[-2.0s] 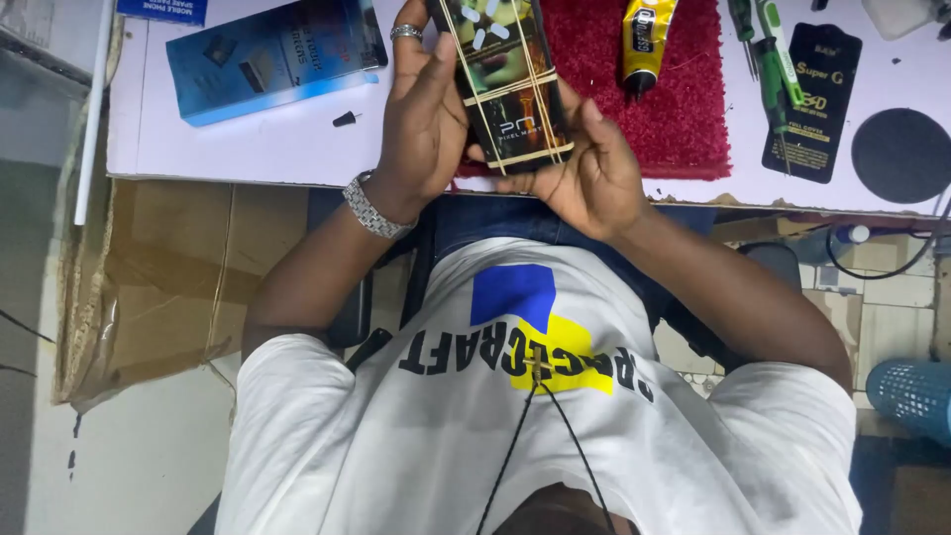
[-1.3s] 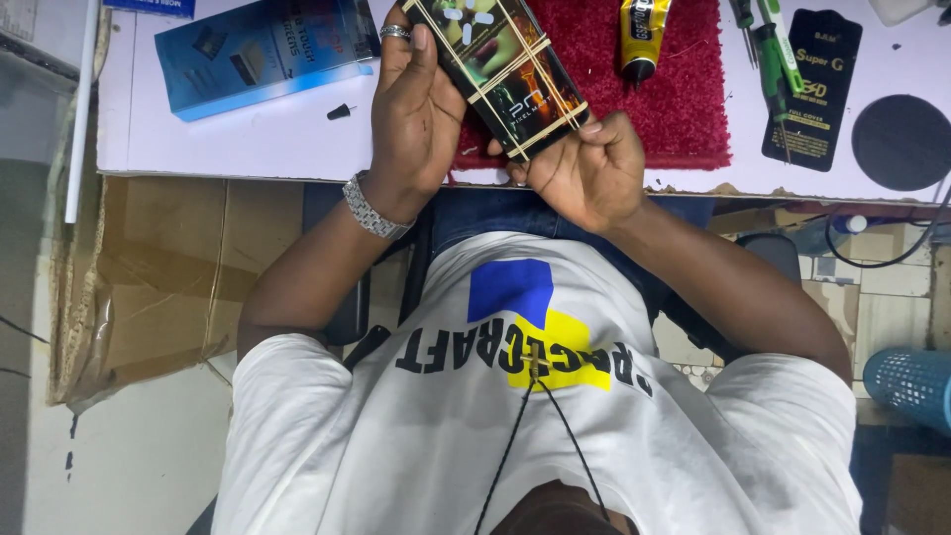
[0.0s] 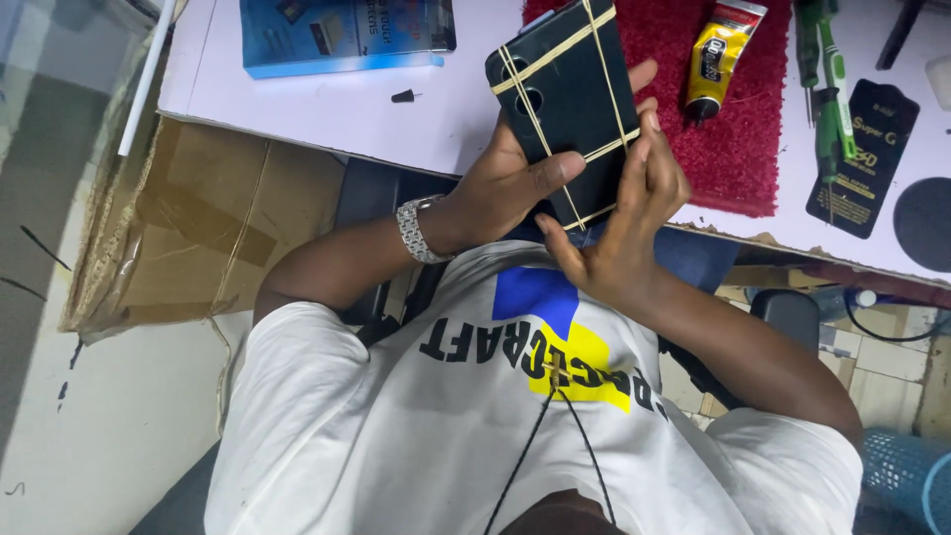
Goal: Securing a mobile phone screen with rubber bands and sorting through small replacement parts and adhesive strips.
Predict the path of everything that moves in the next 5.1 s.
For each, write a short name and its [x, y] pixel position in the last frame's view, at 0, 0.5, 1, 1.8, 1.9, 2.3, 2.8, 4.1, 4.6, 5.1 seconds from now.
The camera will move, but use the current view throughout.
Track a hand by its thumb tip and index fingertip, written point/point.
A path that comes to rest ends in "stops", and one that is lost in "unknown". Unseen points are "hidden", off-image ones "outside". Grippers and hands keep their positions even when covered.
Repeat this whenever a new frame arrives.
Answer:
black phone wrapped in rubber bands: [571, 113] [552, 105] [551, 106] [557, 112] [551, 123] [542, 136] [547, 150] [635, 98] stops
left hand: [574, 165]/[576, 83] [478, 87]/[571, 51] [448, 93]/[572, 53] [557, 183]/[556, 95] [552, 175]/[562, 98] [543, 155]/[595, 106] [542, 156]/[586, 124] [589, 202]/[573, 92] [590, 198]/[581, 100] [587, 197]/[582, 101]
right hand: [542, 216]/[642, 147] [547, 209]/[647, 103] [555, 216]/[641, 104] [532, 229]/[635, 167] [527, 227]/[629, 180] [513, 272]/[600, 206] [523, 312]/[598, 235] [616, 177]/[670, 81] [648, 149]/[659, 86] [625, 176]/[659, 94]

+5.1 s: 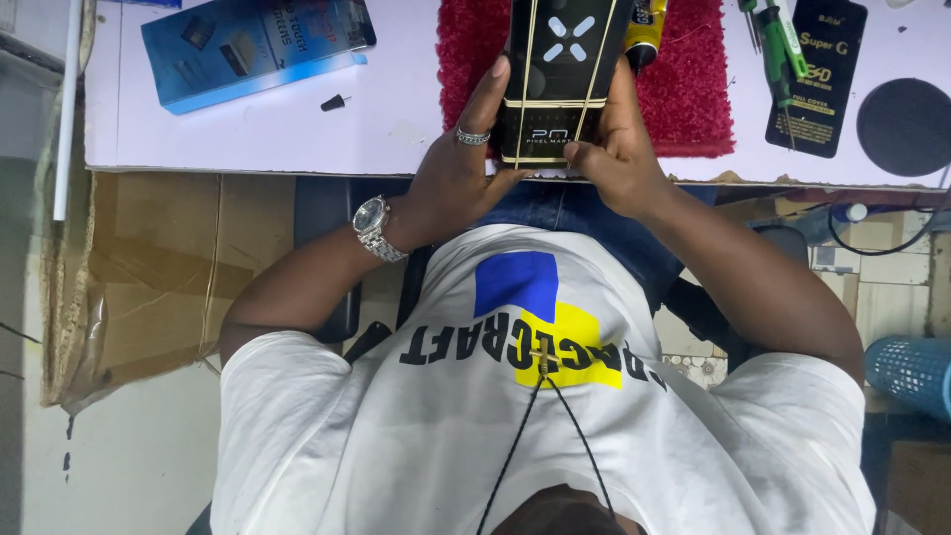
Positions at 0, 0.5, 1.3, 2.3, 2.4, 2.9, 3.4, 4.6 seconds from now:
black phone wrapped in rubber bands: [560, 65] [563, 68] [561, 60] [566, 62] [564, 62] [549, 63] [507, 90] [526, 114]
left hand: [536, 170]/[502, 73] [539, 168]/[505, 84] [536, 166]/[506, 77] [540, 172]/[509, 76] [542, 176]/[503, 73] [548, 217]/[492, 47] [518, 175]/[472, 58] [522, 194]/[488, 76]
right hand: [566, 143]/[581, 49] [574, 103]/[580, 38] [568, 107]/[568, 43] [607, 84]/[567, 49] [607, 86]/[566, 50] [587, 128]/[565, 46] [587, 106]/[595, 62] [608, 105]/[626, 74]

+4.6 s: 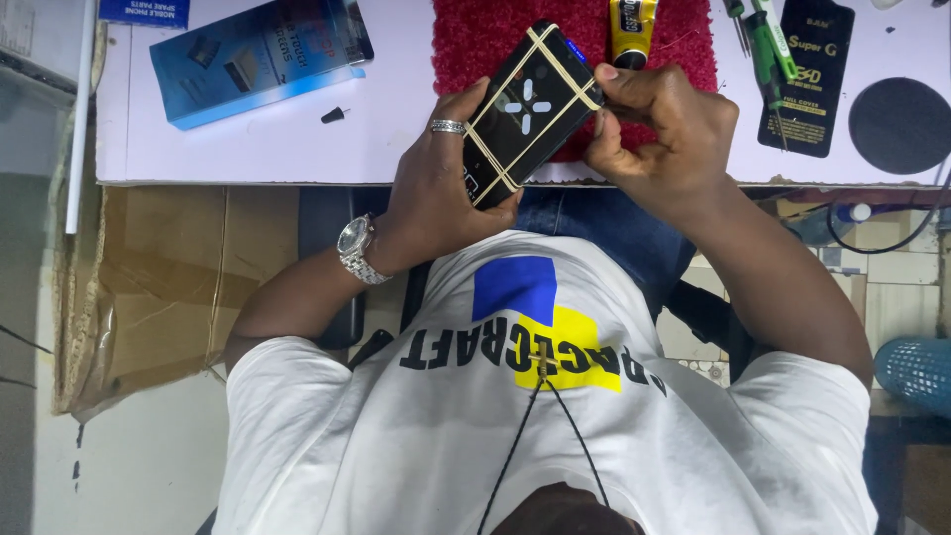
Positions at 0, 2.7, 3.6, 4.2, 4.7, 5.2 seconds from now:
black phone wrapped in rubber bands: [520, 119] [439, 28] [482, 89] [477, 87] [477, 86] [471, 82]
tan rubber band: hidden outside [528, 59] [507, 66] [513, 91] [486, 110]
left hand: [519, 197]/[482, 83] [454, 110]/[388, 10] [495, 150]/[457, 34] [482, 158]/[449, 31] [484, 153]/[450, 34] [493, 162]/[454, 44]
right hand: [599, 109]/[616, 77] outside [494, 104]/[496, 1] [476, 111]/[488, 20] [487, 167]/[493, 13] [459, 169]/[457, 119]

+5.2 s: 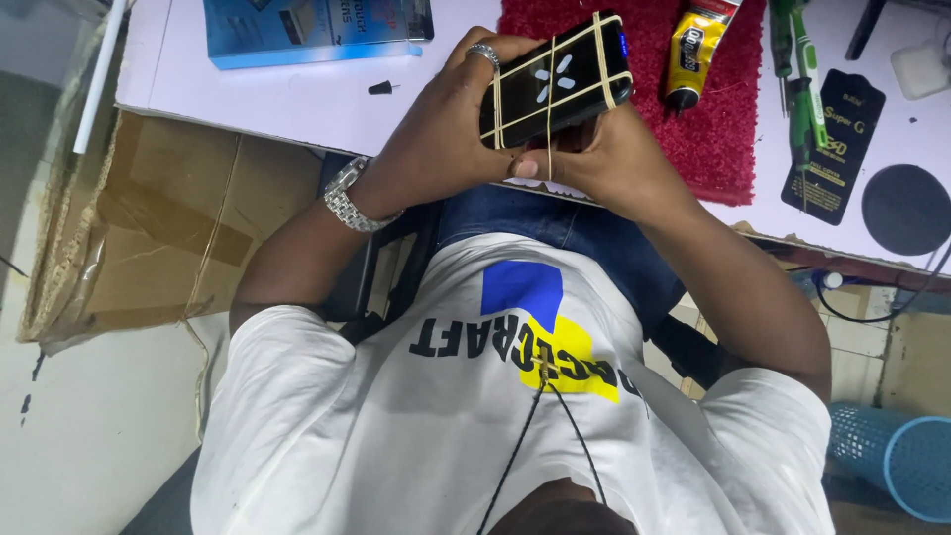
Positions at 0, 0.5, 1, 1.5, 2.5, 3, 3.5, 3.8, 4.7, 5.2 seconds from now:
black phone wrapped in rubber bands: [544, 86] [534, 82] [542, 98] [577, 228] [501, 12] [573, 118] [587, 161] [589, 154] [570, 131] [582, 262]
tan rubber band: [550, 116] [535, 137] [538, 116] [600, 131] [595, 127] [590, 135] [600, 121] [597, 114] [556, 140] [597, 185]
left hand: [550, 168]/[535, 45] [515, 158]/[538, 36] [536, 173]/[539, 46] [558, 271]/[574, 146] [508, 80]/outside [548, 182]/[565, 81] [554, 223]/[585, 107] [553, 219]/[599, 111] [543, 206]/[562, 89] [556, 311]/[582, 186]
right hand: [513, 169]/[516, 119] [507, 216]/[512, 201] [566, 141]/[581, 107] [632, 27]/[640, 32] [664, 194]/[659, 141] [633, 121]/[532, 155] [613, 160]/[588, 88] [593, 188]/[612, 58] [557, 165]/[575, 147] [652, 94]/[647, 70]

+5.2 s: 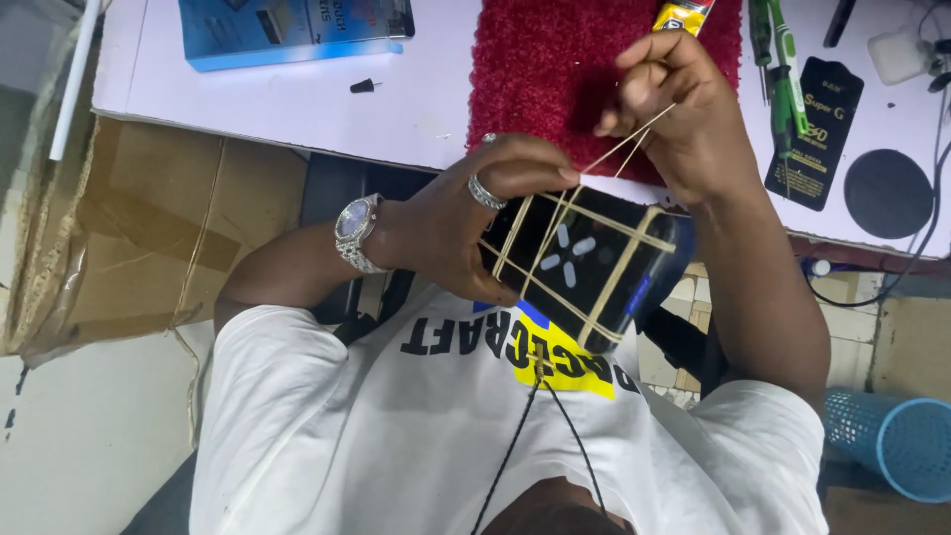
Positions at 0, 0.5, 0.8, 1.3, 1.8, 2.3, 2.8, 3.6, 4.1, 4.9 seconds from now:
black phone wrapped in rubber bands: [568, 256] [539, 194] [527, 163] [492, 86] [504, 64] [564, 171] [591, 204] [562, 172] [538, 281] [522, 82]
tan rubber band: [582, 178] [527, 180] [515, 152] [542, 182] [555, 137] [602, 165] [581, 180] [545, 172] [560, 206] [561, 144]
left hand: [544, 305]/[565, 178] [524, 254]/[539, 123] [518, 233]/[524, 100] [485, 167]/[475, 43] [501, 129]/[497, 42] [539, 229]/[560, 136] [559, 258]/[583, 149] [547, 250]/[555, 124] [520, 314]/[543, 207] [517, 165]/[516, 81]
right hand: [633, 85]/[627, 62] [655, 136]/[668, 107] [648, 152]/[649, 121] [567, 246]/[548, 250] [583, 149]/[595, 140] [600, 135]/[561, 178] [564, 168]/[617, 74] [551, 203]/[560, 139] [642, 173]/[615, 125] [584, 205]/[629, 135]

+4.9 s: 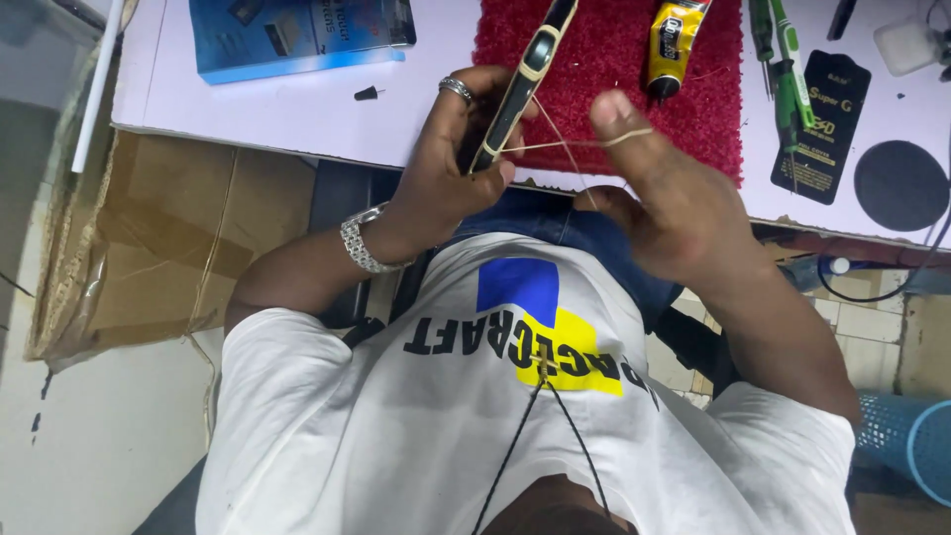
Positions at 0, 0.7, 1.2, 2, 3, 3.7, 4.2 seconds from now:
black phone wrapped in rubber bands: [523, 83] [571, 220] [577, 218] [576, 94] [569, 100] [560, 109] [576, 103]
tan rubber band: [565, 144] [600, 206] [562, 197] [571, 91] [574, 87] [558, 114] [576, 97]
left hand: [520, 165]/[517, 83] [540, 275]/[574, 169] [542, 273]/[572, 184] [528, 108]/[537, 53] [518, 91]/[519, 75] [512, 79]/[507, 85] [515, 97]/[523, 74]
right hand: [589, 204]/[630, 133] [647, 220]/[596, 176] [585, 216]/[727, 82] [632, 113]/[560, 73] [638, 99]/[554, 73] [614, 119]/[540, 99] [669, 94]/[524, 118]

